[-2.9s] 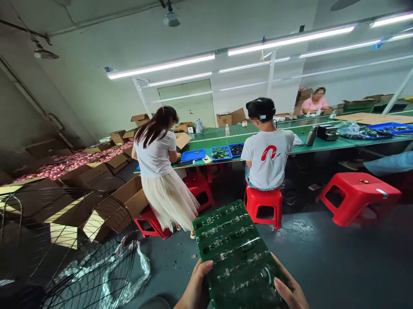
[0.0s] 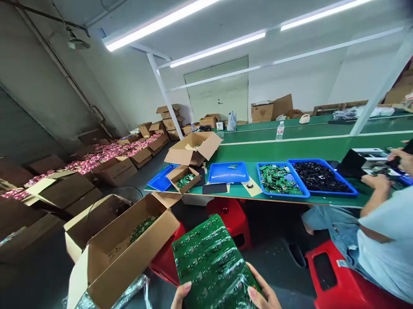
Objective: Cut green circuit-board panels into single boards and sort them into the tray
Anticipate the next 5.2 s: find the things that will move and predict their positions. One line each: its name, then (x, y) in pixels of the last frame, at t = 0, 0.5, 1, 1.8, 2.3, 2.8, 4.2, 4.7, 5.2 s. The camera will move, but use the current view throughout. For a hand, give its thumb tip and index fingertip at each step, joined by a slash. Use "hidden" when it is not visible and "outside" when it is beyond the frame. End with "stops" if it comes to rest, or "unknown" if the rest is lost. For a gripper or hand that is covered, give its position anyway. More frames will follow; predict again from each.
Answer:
stack of green circuit-board panels: hidden hidden (216, 186) (230, 179) (228, 174) (222, 174) hidden (229, 172) (227, 168)
clear plastic wrap: hidden hidden (216, 187) (230, 181) (228, 175) (224, 175) hidden (229, 172) (228, 168)

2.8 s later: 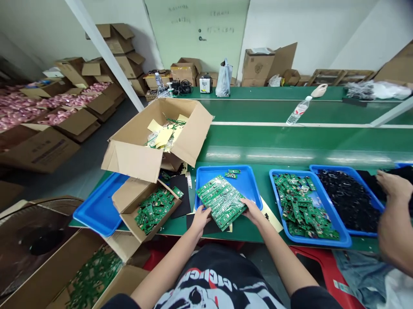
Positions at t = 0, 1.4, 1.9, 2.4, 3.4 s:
stack of green circuit-board panels: (222, 202) hidden (227, 185) (228, 185) (220, 191)
clear plastic wrap: (225, 204) hidden (227, 185) (229, 186) (221, 192)
left hand: (212, 206)/(210, 205) (204, 195)/(200, 192) (212, 206)/(209, 198) (213, 219)/(212, 209) unknown

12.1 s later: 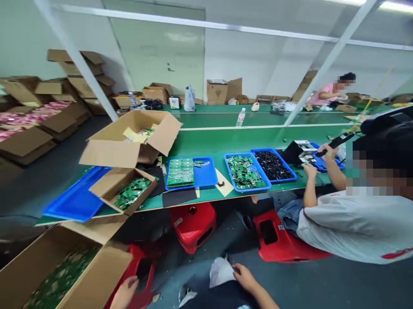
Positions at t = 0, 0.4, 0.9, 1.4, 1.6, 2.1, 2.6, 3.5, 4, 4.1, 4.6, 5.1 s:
single small green circuit board: hidden hidden (241, 175) (199, 177) (193, 179) (194, 180) (194, 178) (194, 163) stops
right hand: (235, 275)/(230, 273) (232, 193)/(231, 191) (239, 177)/(245, 176) (197, 180)/(201, 179) (191, 181)/(195, 181) (190, 182)/(196, 182) (192, 180)/(196, 180) (192, 164)/(190, 161) (193, 161)/(192, 158) stops

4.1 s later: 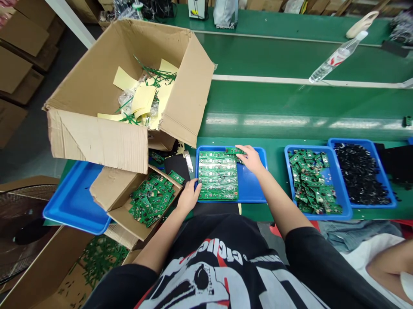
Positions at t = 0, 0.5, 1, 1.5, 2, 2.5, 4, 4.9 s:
stack of green circuit-board panels: (217, 175) (217, 175) (217, 175) (217, 175) (217, 175) (218, 175) (230, 206) (232, 210)
single small green circuit board: (234, 151) (237, 152) (236, 154) (239, 153) (241, 154) (241, 159) (267, 200) (269, 202)
clear plastic wrap: (217, 179) (217, 179) (217, 179) (217, 179) (217, 179) (218, 180) (233, 225) (235, 228)
left hand: (200, 184)/(199, 179) (200, 184)/(198, 179) (200, 184)/(198, 179) (200, 184)/(199, 179) (200, 184)/(198, 179) (206, 180)/(201, 181) (212, 220)/(208, 188) (214, 224)/(211, 189)
right hand: (237, 154)/(234, 147) (239, 155)/(237, 148) (239, 158)/(236, 150) (241, 157)/(239, 150) (243, 158)/(241, 151) (241, 162)/(243, 157) (275, 210)/(272, 191) (277, 211)/(274, 190)

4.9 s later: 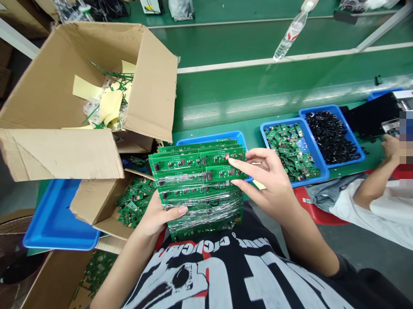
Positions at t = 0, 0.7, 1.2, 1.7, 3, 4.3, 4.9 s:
stack of green circuit-board panels: (199, 191) (197, 191) (198, 191) (199, 192) (199, 175) (212, 175) (211, 177)
single small green circuit board: (227, 174) (226, 174) (226, 176) (270, 142) hidden hidden hidden
clear plastic wrap: (203, 206) (202, 206) (202, 207) (203, 206) (205, 190) (214, 180) (207, 184)
left hand: (186, 208)/(184, 179) (187, 207)/(183, 177) (185, 209)/(183, 179) (185, 208)/(184, 179) (177, 177)/(183, 177) (217, 210)/(224, 202) (200, 187)/(200, 189)
right hand: (237, 181)/(228, 161) (236, 181)/(227, 162) (236, 183)/(228, 165) (270, 155)/(273, 141) (223, 201)/(214, 166) (230, 183)/(225, 169) (228, 184)/(225, 168)

